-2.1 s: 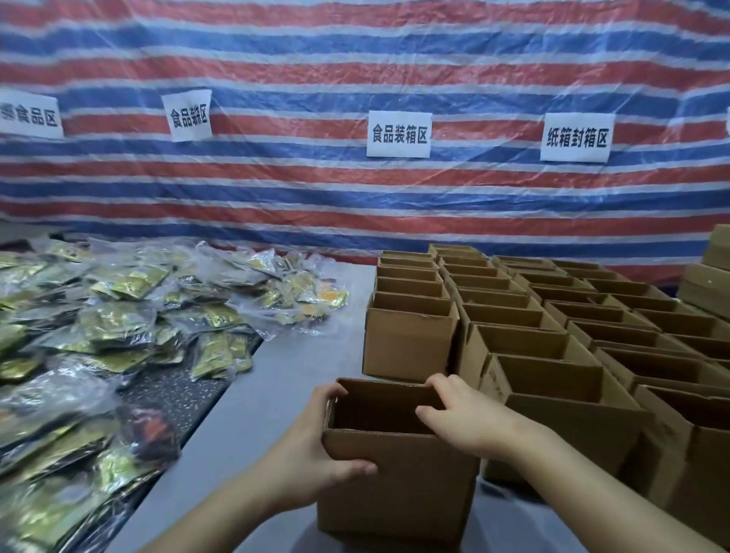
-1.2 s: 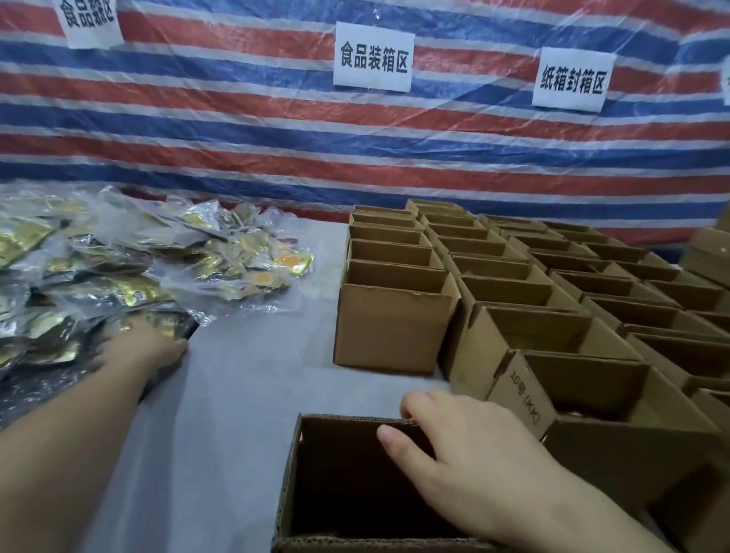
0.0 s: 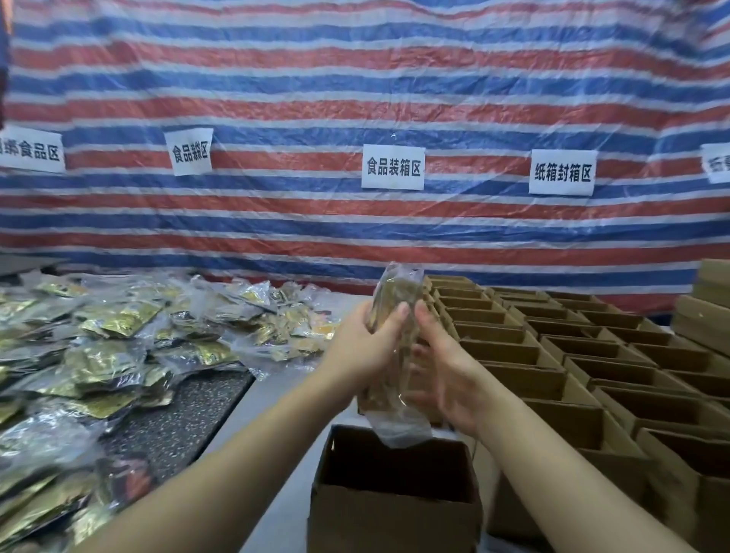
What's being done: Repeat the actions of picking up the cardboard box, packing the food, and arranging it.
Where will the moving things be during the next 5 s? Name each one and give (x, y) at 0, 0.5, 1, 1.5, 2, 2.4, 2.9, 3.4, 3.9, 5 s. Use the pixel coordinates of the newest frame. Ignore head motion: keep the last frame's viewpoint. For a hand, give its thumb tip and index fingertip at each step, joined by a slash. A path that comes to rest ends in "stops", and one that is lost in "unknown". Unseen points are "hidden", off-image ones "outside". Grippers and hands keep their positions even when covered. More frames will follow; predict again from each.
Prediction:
open cardboard box: (395, 493) (395, 493) (393, 504) (405, 506) (412, 509) (412, 513) (413, 505) (417, 478) hidden (407, 486)
clear bag of gold food packets: (396, 353) (445, 353) (423, 422) (386, 493) hidden hidden hidden hidden hidden hidden
clear bag of gold food packets: hidden hidden hidden hidden (280, 349) (280, 349) (280, 349) (280, 349) (292, 343) (356, 301)
left hand: (406, 296)/(405, 312) (399, 316)/(412, 335) (341, 421)/(350, 446) (347, 417)/(353, 441) (352, 421)/(360, 449) (349, 423)/(356, 447) (345, 419)/(358, 442) (298, 370)/(296, 381) (291, 347)/(277, 328) (336, 256)/(349, 271)
right hand: (409, 299)/(377, 323) (422, 327)/(423, 313) (409, 418)/(392, 396) (382, 513)/(398, 519) (382, 513)/(384, 504) unknown

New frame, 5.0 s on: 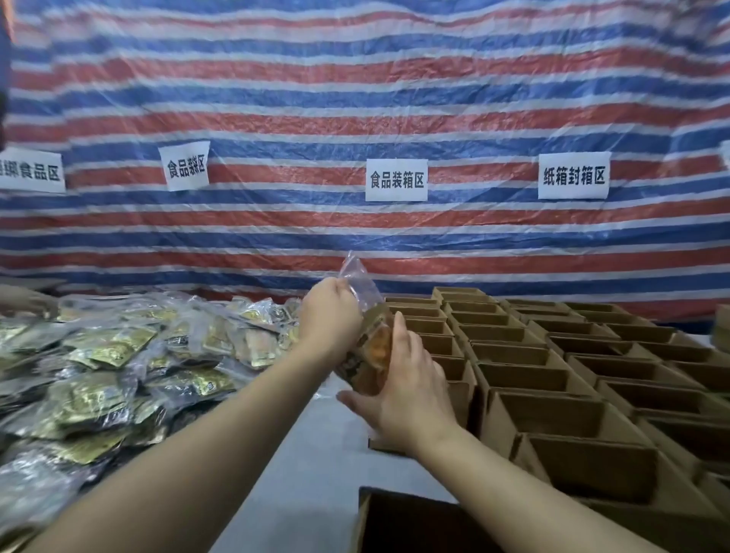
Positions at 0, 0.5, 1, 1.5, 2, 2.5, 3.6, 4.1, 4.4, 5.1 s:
open cardboard box: (428, 525) (428, 525) outside outside outside outside (420, 431) (419, 415) stops
clear bag of gold food packets: (365, 331) (470, 361) (424, 544) outside outside outside hidden hidden hidden hidden
left hand: (340, 279)/(355, 295) (391, 359)/(403, 376) (406, 509)/(406, 507) (378, 484)/(387, 515) (382, 481)/(391, 513) (380, 466)/(398, 486) (378, 390)/(386, 387) (381, 377)/(384, 373) (378, 373)/(383, 369) (632, 407)/(638, 400)
right hand: (333, 389)/(394, 306) (450, 366)/(470, 321) outside/(413, 504) outside outside outside/(441, 468) (440, 444)/(425, 394) (437, 426)/(425, 381) (437, 421)/(425, 374) (689, 427)/(683, 430)

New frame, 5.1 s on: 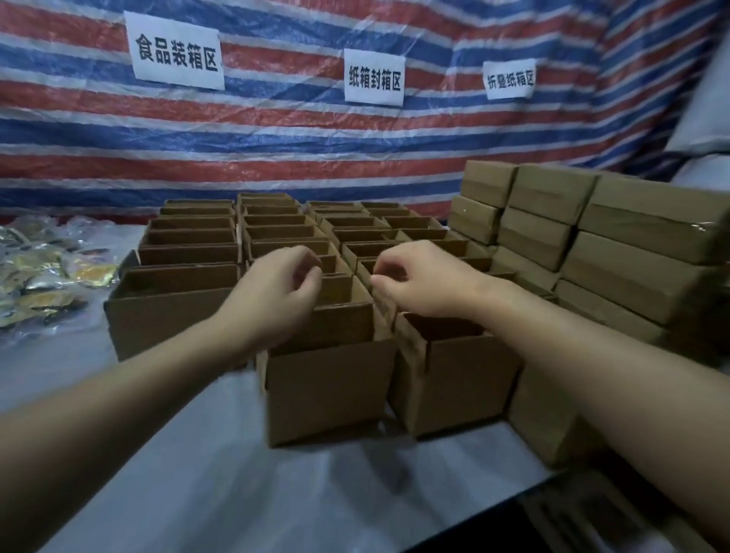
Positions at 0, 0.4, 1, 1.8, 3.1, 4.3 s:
open cardboard box: (555, 413) (555, 413) (499, 431) (188, 464) (199, 414) (199, 414)
clear bag of gold food packets: (40, 306) (40, 306) (40, 306) (40, 306) outside (94, 224)
left hand: (322, 269)/(328, 262) (436, 314)/(435, 310) (502, 465)/(447, 326) (33, 522)/(29, 397) (8, 335)/(5, 315) outside/(0, 139)
right hand: (364, 278)/(363, 281) (509, 294)/(523, 300) (455, 380)/(461, 380) (83, 404)/(120, 376) (85, 274)/(111, 274) (65, 223)/(75, 175)

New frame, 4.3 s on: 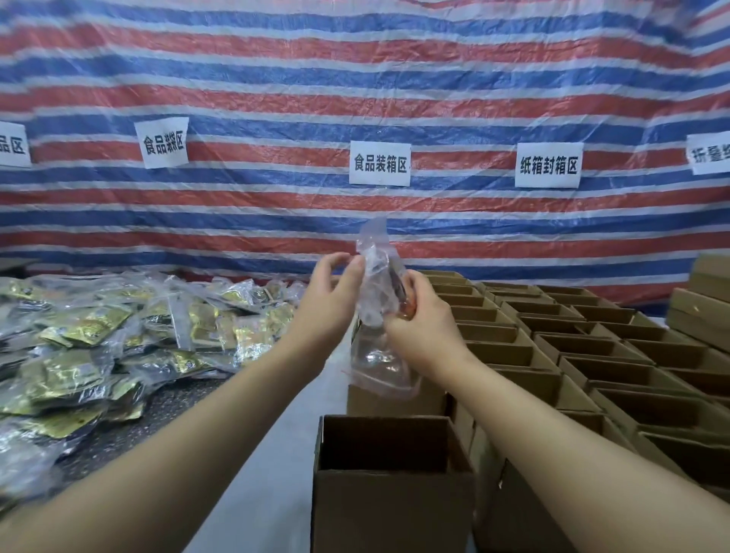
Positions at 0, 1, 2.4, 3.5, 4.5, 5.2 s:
open cardboard box: (394, 488) (396, 512) (405, 504) hidden (402, 491) (402, 491)
clear bag of gold food packets: (382, 310) (360, 441) hidden hidden hidden hidden
clear bag of gold food packets: hidden (280, 352) (280, 352) (291, 351) (349, 283) (425, 324)
left hand: (360, 254)/(357, 255) (340, 425)/(353, 435) (331, 417)/(340, 436) (292, 367)/(299, 350) (334, 251)/(350, 255) (439, 291)/(428, 277)
right hand: (377, 311)/(385, 277) (383, 462)/(376, 460) (329, 464)/(341, 505) (357, 325)/(357, 330) (317, 319)/(365, 265) (401, 335)/(403, 299)

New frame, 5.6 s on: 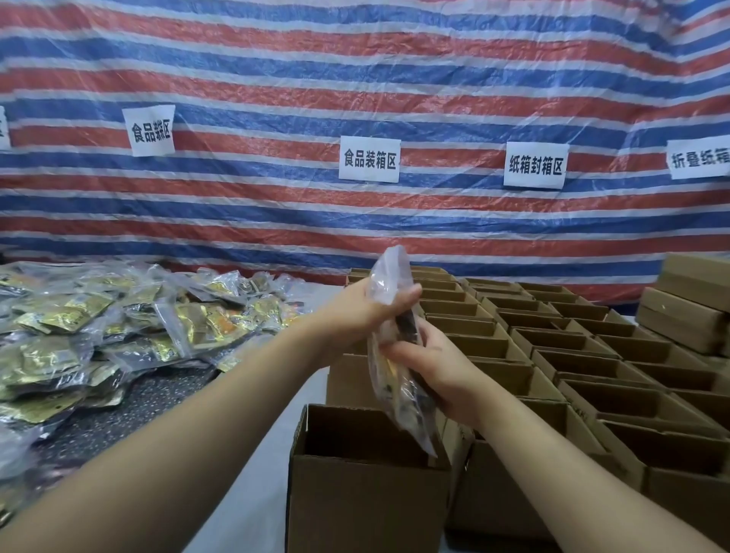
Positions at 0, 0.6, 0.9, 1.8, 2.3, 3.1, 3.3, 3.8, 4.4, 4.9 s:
open cardboard box: (367, 481) (368, 495) (373, 497) (379, 490) (372, 484) (375, 403) (377, 398) (377, 396) (377, 380) (377, 380)
open cardboard box: (667, 479) (667, 479) (667, 479) (667, 479) (667, 479) (667, 479) (667, 479) (667, 479) (667, 479) (686, 521)
clear bag of gold food packets: (401, 342) (367, 449) hidden hidden hidden hidden hidden hidden hidden hidden
left hand: (427, 294)/(421, 291) (310, 417)/(317, 419) (327, 398)/(329, 406) (325, 395)/(334, 420) (321, 413)/(327, 417) (333, 353)/(342, 362) (335, 348)/(344, 356) (347, 332)/(328, 341) (534, 356)/(534, 347) (675, 487)/(643, 449)
right hand: (374, 344)/(375, 310) (356, 461)/(369, 464) (356, 496)/(361, 501) unknown

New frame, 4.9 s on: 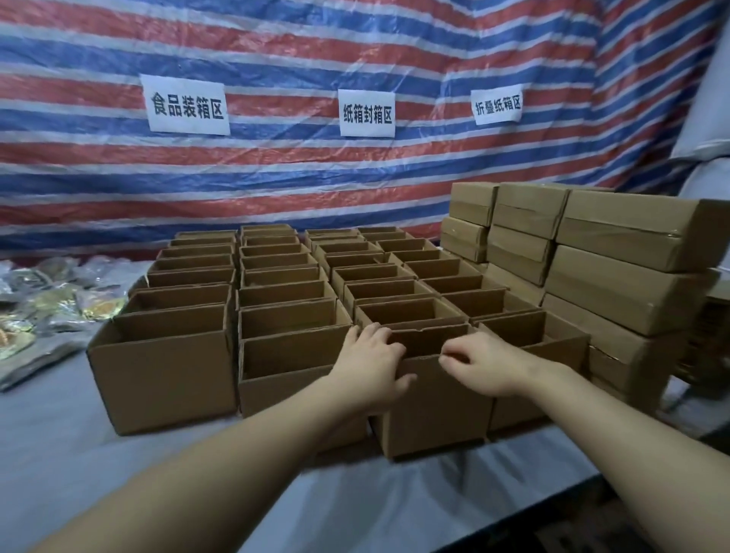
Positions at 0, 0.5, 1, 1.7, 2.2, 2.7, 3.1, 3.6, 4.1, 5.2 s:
open cardboard box: (433, 393) (410, 485) (152, 525) (176, 452) (178, 408) (178, 408) (178, 408) (178, 408) (178, 408) (195, 438)
clear bag of gold food packets: (34, 359) (34, 359) (34, 359) (34, 359) (34, 359) (59, 357) (4, 337) outside (123, 242) hidden
left hand: (415, 370)/(403, 347) (367, 482)/(368, 461) (44, 476)/(70, 446) (108, 385)/(111, 360) (39, 339)/(23, 331) (54, 371)/(39, 368) (6, 339)/(9, 352) outside (97, 230)/(113, 214) (69, 385)/(91, 399)
right hand: (434, 356)/(437, 370) (364, 400)/(369, 388) (155, 426)/(132, 430) (147, 382)/(150, 390) (113, 293)/(129, 294) (133, 292)/(139, 289) (94, 288)/(98, 288) outside/(76, 288) (69, 204)/(81, 220) (148, 454)/(159, 441)

